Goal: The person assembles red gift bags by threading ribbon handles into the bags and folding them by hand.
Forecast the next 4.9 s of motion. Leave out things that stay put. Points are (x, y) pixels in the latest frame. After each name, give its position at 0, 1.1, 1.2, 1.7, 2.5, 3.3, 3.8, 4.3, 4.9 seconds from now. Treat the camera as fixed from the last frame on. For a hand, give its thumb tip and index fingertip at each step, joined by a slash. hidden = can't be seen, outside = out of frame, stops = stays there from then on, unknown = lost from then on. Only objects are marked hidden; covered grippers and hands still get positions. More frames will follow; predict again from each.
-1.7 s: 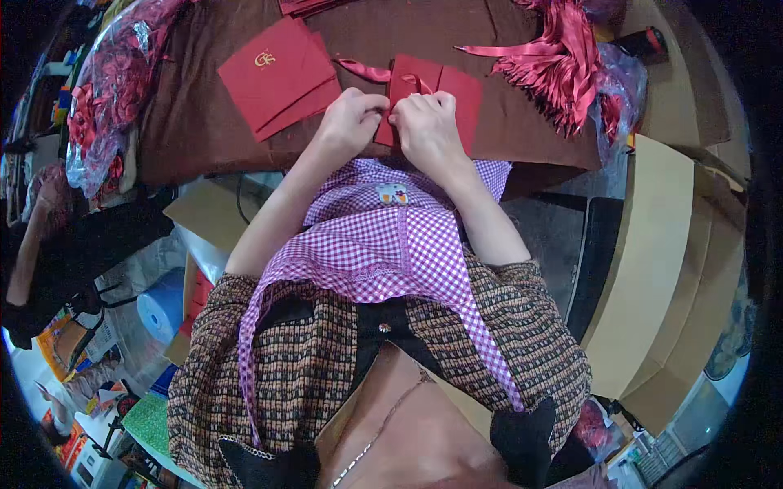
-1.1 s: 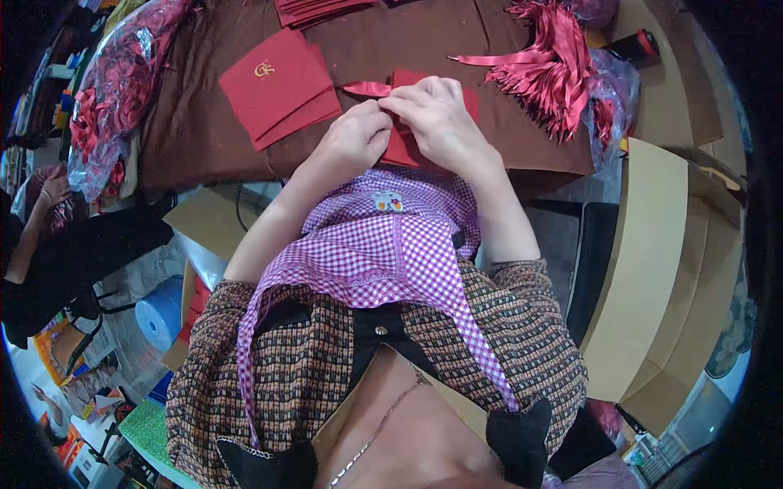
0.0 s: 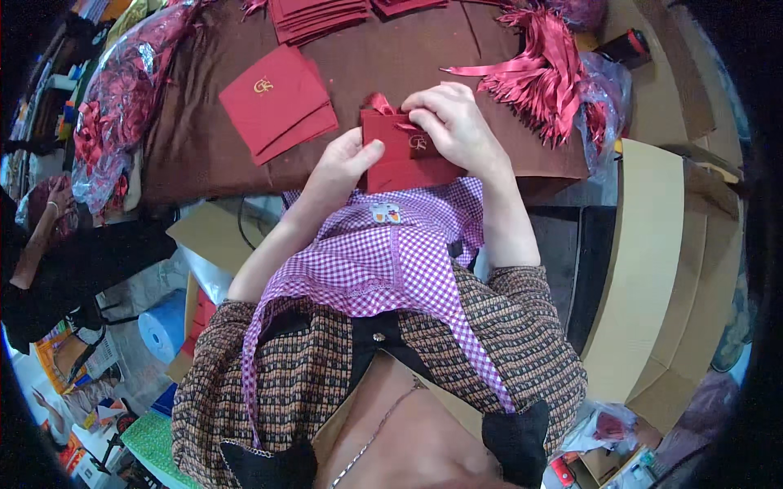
red gift bag with gold logo: (410, 152) (378, 146) (376, 142) (394, 121) (385, 132) (386, 141) (384, 142) (385, 144) (384, 148)
red satin ribbon: (394, 115) (393, 100) (391, 94) (321, 75) (329, 95) (330, 96) stops
red satin ribbon: (485, 70) (485, 70) (485, 70) (485, 70) (502, 68) (465, 94) (465, 92) (466, 93) (465, 98)
left hand: (381, 143)/(392, 135) (345, 120)/(356, 106) (340, 117)/(350, 100) (341, 109)/(334, 101) (347, 126)/(351, 107) (360, 120)/(358, 105) (363, 123)/(361, 100) stops
right hand: (416, 116)/(413, 111) (453, 114)/(453, 96) (445, 133)/(442, 103) (422, 159)/(412, 137) (444, 73)/(446, 69) (385, 111)/(385, 102) (383, 107)/(385, 102) (380, 107)/(387, 105) (383, 107)/(389, 107)

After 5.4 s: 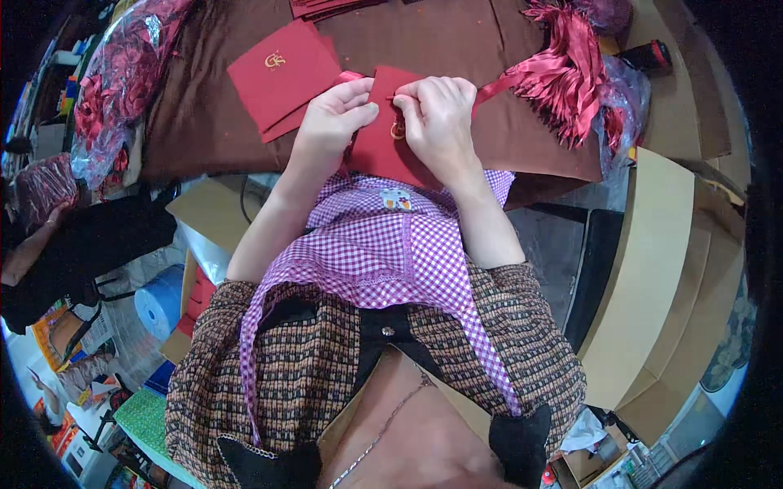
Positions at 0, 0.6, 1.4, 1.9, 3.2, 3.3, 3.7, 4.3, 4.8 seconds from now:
red gift bag with gold logo: (398, 132) (400, 131) (401, 132) (408, 133) (425, 144) (423, 143) (421, 136) (421, 128) (432, 117)
red satin ribbon: (349, 77) (349, 79) (345, 84) (342, 85) (362, 85) (359, 85) (369, 78) (369, 74) (371, 72)
red satin ribbon: (488, 90) (489, 91) (482, 103) (474, 110) (453, 100) (448, 100) (471, 76) (436, 97) (433, 92)
left hand: (373, 108)/(374, 83) (379, 109)/(377, 86) (382, 109)/(382, 95) (384, 108)/(385, 98) (378, 140)/(366, 132) (379, 142)/(367, 133) (376, 122)/(368, 116) (373, 118)/(373, 109) (378, 120)/(379, 108)
right hand: (401, 98)/(407, 97) (398, 100)/(406, 99) (395, 105)/(401, 104) (405, 105)/(408, 95) (501, 90)/(506, 102) (490, 87)/(500, 103) (508, 67)/(511, 63) (445, 118)/(439, 108) (406, 128)/(410, 121)

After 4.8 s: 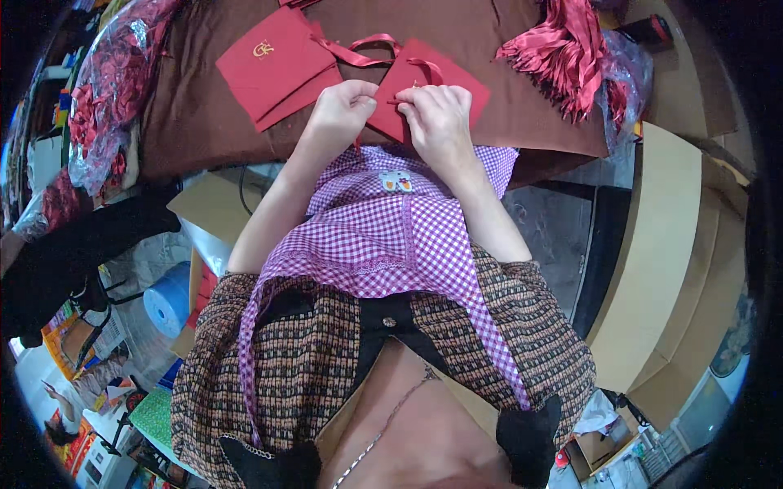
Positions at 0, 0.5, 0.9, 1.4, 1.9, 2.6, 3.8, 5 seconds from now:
red gift bag with gold logo: (428, 95) (427, 94) (428, 97) (432, 88) (435, 84) (443, 77) (443, 126) (401, 140)
red satin ribbon: (363, 54) (364, 53) (364, 56) (363, 48) (359, 45) (368, 41) (416, 44) (389, 67)
red satin ribbon: (427, 68) (429, 67) (430, 70) (411, 69) (418, 63) (431, 51) (384, 73) (348, 85)
left hand: (373, 101)/(373, 90) (374, 102)/(373, 89) (374, 105)/(374, 94) (378, 96)/(383, 94) (378, 95)/(386, 85) (390, 86)/(390, 80) (397, 101)/(401, 102) (311, 78)/(311, 77)
right hand: (403, 108)/(406, 100) (398, 106)/(407, 103) (397, 111)/(404, 111) (396, 105)/(404, 110) (400, 99)/(408, 97) (420, 90)/(428, 86) (430, 100)/(430, 94) (398, 102)/(398, 90)

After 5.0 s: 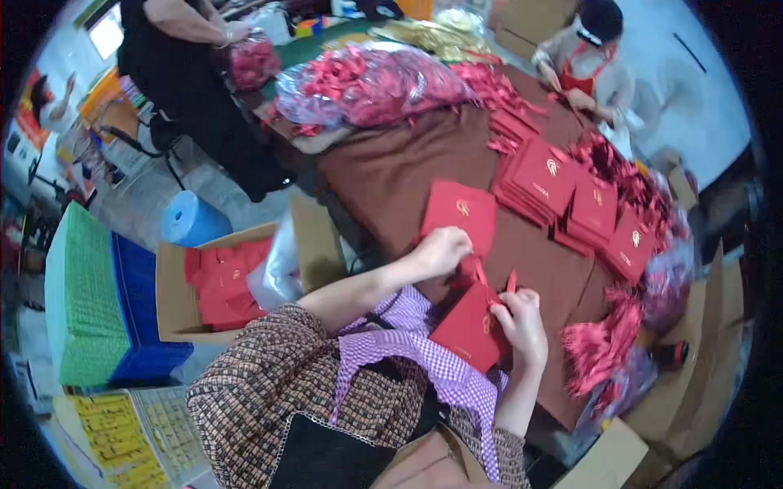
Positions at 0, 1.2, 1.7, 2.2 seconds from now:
red gift bag with gold logo: (476, 328) (499, 308) hidden hidden
red satin ribbon: (510, 285) (530, 254) hidden hidden
red satin ribbon: (478, 271) (439, 289) hidden hidden
left hand: (469, 248)/(468, 247) (425, 273)/(459, 154) (289, 335)/outside (431, 58)/outside
right hand: (497, 307)/(502, 300) (514, 279)/(519, 265) (654, 379)/(677, 341) unknown

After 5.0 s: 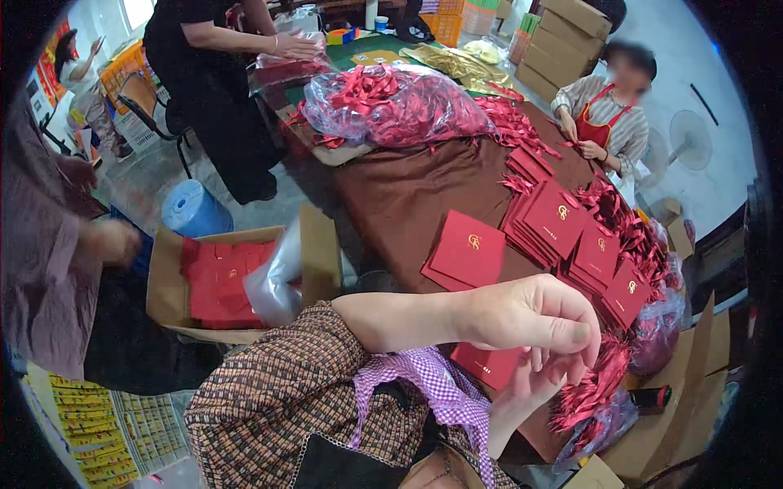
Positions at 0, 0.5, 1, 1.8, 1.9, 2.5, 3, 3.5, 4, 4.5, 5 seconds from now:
red gift bag with gold logo: (489, 359) (489, 359) (489, 359) (489, 359) (489, 359) (489, 359) (489, 359) (489, 359) (545, 351) (517, 349) (512, 347)
red satin ribbon: hidden hidden (487, 304) (481, 303) (480, 302) (481, 303) (482, 301) (479, 297) (508, 322) stops
left hand: (585, 337)/(582, 364) (560, 332)/(563, 351) (466, 305)/(466, 296) (452, 308)/(452, 298) (456, 306)/(455, 297) (461, 310)/(459, 302) (460, 306)/(460, 297) (452, 303)/(454, 290) (478, 314)/(493, 301) (478, 301)/(490, 298) (478, 303)/(488, 298)
right hand: (563, 349)/(567, 342) (566, 345)/(551, 348) (568, 350)/(550, 362) (548, 353)/(531, 363) (545, 351)/(528, 362) (542, 351)/(525, 361) (539, 347)/(523, 359) (548, 356)/(531, 364) (536, 346)/(537, 345) (524, 320)/(526, 325) (530, 329)/(532, 332)

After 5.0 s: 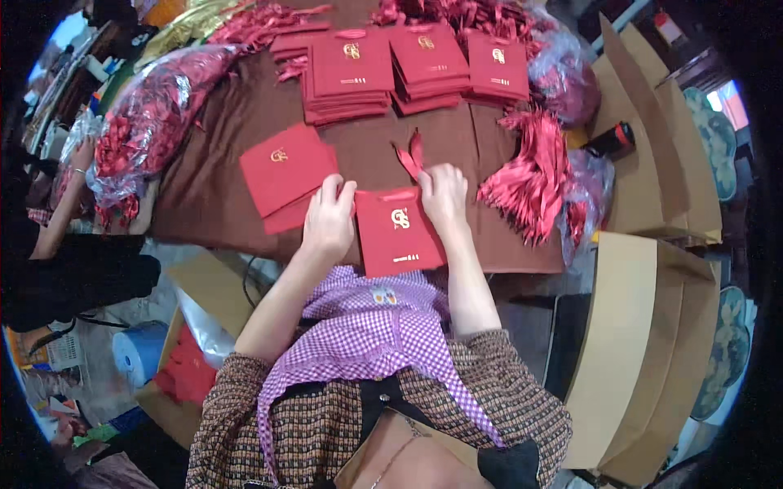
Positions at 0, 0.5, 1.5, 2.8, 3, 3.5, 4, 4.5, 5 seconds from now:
red gift bag with gold logo: (400, 232) (411, 232) (354, 11) (355, 59) stops
red gift bag with gold logo: (284, 166) (284, 166) (284, 166) (284, 166) (284, 166) (284, 166) (290, 162) (295, 162) (406, 221)
red satin ribbon: (412, 159) (417, 164) outside hidden hidden hidden hidden hidden hidden
red satin ribbon: (387, 197) (386, 202) outside hidden hidden hidden hidden hidden hidden
left hand: (347, 205)/(351, 192) (381, 240)/(375, 226) (314, 1)/outside (360, 80)/(350, 51) unknown
right hand: (425, 174)/(430, 175) (443, 228)/(452, 208) (394, 21)/(400, 1) (395, 38)/(402, 23) (410, 72)/(420, 53) (411, 54)/(422, 41) (491, 152)/(492, 142) (535, 209)/(539, 199) (491, 182)/(486, 176)

